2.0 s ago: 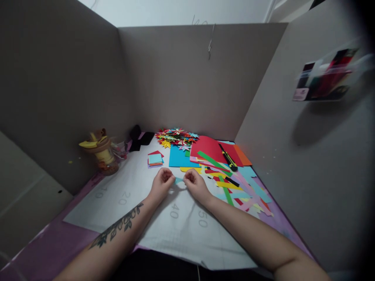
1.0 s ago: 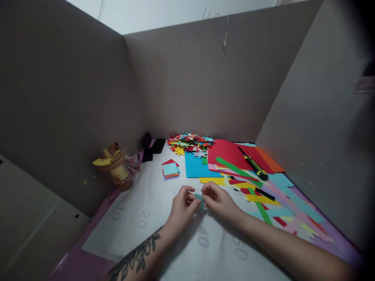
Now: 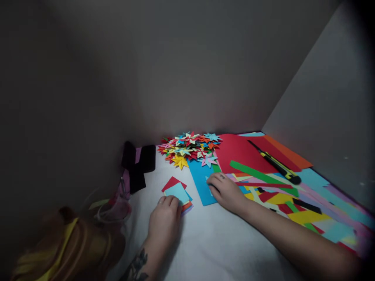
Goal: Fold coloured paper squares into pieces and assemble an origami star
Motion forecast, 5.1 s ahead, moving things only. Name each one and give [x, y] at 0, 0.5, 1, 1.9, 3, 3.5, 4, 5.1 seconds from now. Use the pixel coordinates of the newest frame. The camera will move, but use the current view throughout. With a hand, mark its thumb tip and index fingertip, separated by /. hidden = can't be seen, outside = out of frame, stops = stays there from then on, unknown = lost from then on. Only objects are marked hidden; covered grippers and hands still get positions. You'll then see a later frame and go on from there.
light blue paper square: [178, 194] [180, 194] [185, 199] [185, 196] [187, 200] [183, 196] [184, 197] [180, 196]
left hand: [178, 207]/[180, 208] [179, 206]/[179, 202] [188, 213]/[183, 201] [184, 207]/[182, 205] [189, 212]/[180, 195] [176, 204]/[177, 197] [175, 204]/[177, 197] [169, 201]/[172, 192]
right hand: [211, 186]/[206, 185] [209, 196]/[203, 196] [203, 208]/[197, 205] [203, 210]/[190, 197] [202, 210]/[193, 203] [203, 211]/[195, 207] [203, 211]/[196, 208] [208, 211]/[196, 206]

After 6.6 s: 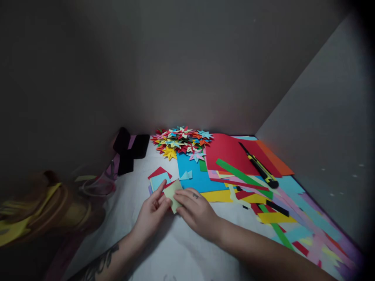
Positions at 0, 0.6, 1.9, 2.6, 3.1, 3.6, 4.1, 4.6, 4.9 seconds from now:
pale green paper square: [173, 194] [174, 196] [178, 200] [187, 185] [193, 211] [192, 213] [187, 243] [188, 213] [187, 213]
red and pale green paper squares: [171, 192] [171, 194] [172, 194] [162, 189] stops
left hand: [172, 197]/[164, 180] [176, 205]/[169, 182] [174, 202]/[169, 186] [155, 188]/[145, 175] [187, 222]/[186, 200] [186, 223]/[185, 202] [186, 257]/[186, 231] [184, 218]/[182, 200] [184, 218]/[182, 202]
right hand: [180, 208]/[172, 198] [178, 210]/[175, 201] [179, 205]/[179, 201] [197, 183]/[198, 184] [203, 207]/[206, 205] [203, 210]/[205, 205] [198, 223]/[198, 218] [205, 216]/[195, 217] [203, 215]/[196, 216]

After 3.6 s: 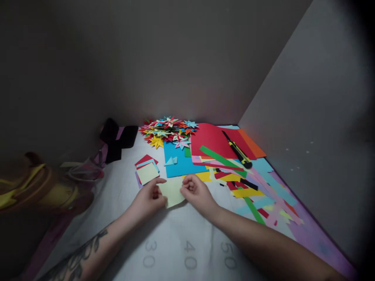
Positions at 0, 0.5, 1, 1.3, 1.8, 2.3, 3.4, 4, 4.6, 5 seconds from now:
pale green paper square: [172, 191] [167, 215] [169, 192] [169, 192] [171, 189] [166, 186] [169, 184] stops
left hand: [167, 199]/[167, 183] [165, 225]/[167, 207] [165, 196]/[165, 182] [165, 196]/[165, 184] [164, 194]/[166, 185] [164, 193]/[166, 195] [168, 193]/[169, 197] [165, 191]/[168, 189] [164, 187]/[158, 192] [165, 188]/[158, 192]
right hand: [182, 188]/[184, 184] [177, 199]/[177, 195] [184, 194]/[175, 194] [183, 192]/[176, 194] [178, 190]/[183, 191] [172, 196]/[175, 191] [175, 191]/[177, 189] [175, 185]/[178, 186] [175, 181]/[179, 183] [175, 183]/[181, 185]

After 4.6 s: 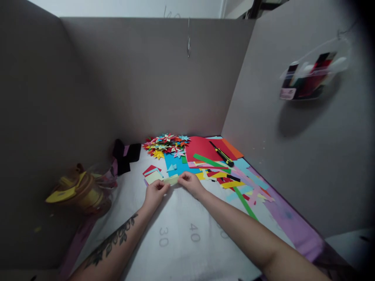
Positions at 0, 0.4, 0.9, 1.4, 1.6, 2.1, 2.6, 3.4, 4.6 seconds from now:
pale green paper square: [171, 181] [172, 180] [171, 180] [168, 181] [166, 181] [165, 182] [164, 185] [176, 194] [177, 196]
left hand: [170, 184]/[166, 189] [171, 185]/[166, 189] [169, 184]/[163, 190] [166, 185]/[160, 190] [164, 186]/[158, 191] [164, 186]/[157, 192] [169, 188]/[161, 179] [182, 198]/[178, 197] [184, 199]/[179, 197]
right hand: [178, 179]/[181, 181] [178, 181]/[182, 182] [178, 178]/[181, 181] [174, 179]/[178, 181] [173, 180]/[177, 182] [171, 180]/[175, 183] [173, 183]/[176, 185] [182, 195]/[184, 195] [184, 194]/[187, 194]

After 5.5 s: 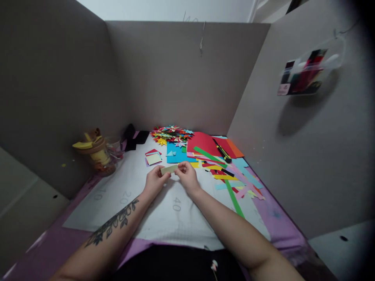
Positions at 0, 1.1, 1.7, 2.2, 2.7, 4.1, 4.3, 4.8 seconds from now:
pale green paper square: [169, 169] [174, 169] [172, 168] [170, 175] [188, 158] [176, 182] stops
left hand: [170, 173]/[167, 172] [172, 175]/[166, 179] [169, 175]/[165, 179] [170, 175]/[167, 169] [180, 176]/[185, 174] [169, 189]/[177, 189] stops
right hand: [176, 170]/[179, 167] [171, 173]/[177, 164] [181, 166]/[181, 164] [176, 177]/[171, 178] [192, 160]/[189, 160] [183, 183]/[177, 186] [183, 184]/[179, 187] [181, 181]/[180, 183]

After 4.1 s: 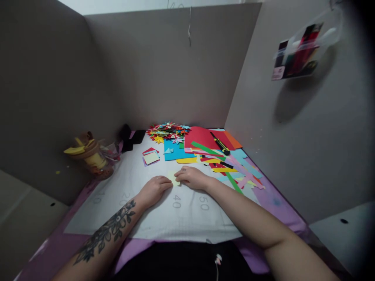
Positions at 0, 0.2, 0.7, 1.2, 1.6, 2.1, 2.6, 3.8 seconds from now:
right hand: [182, 180]/[176, 183] [182, 180]/[178, 184] [180, 177]/[179, 179] [178, 176]/[178, 178] stops

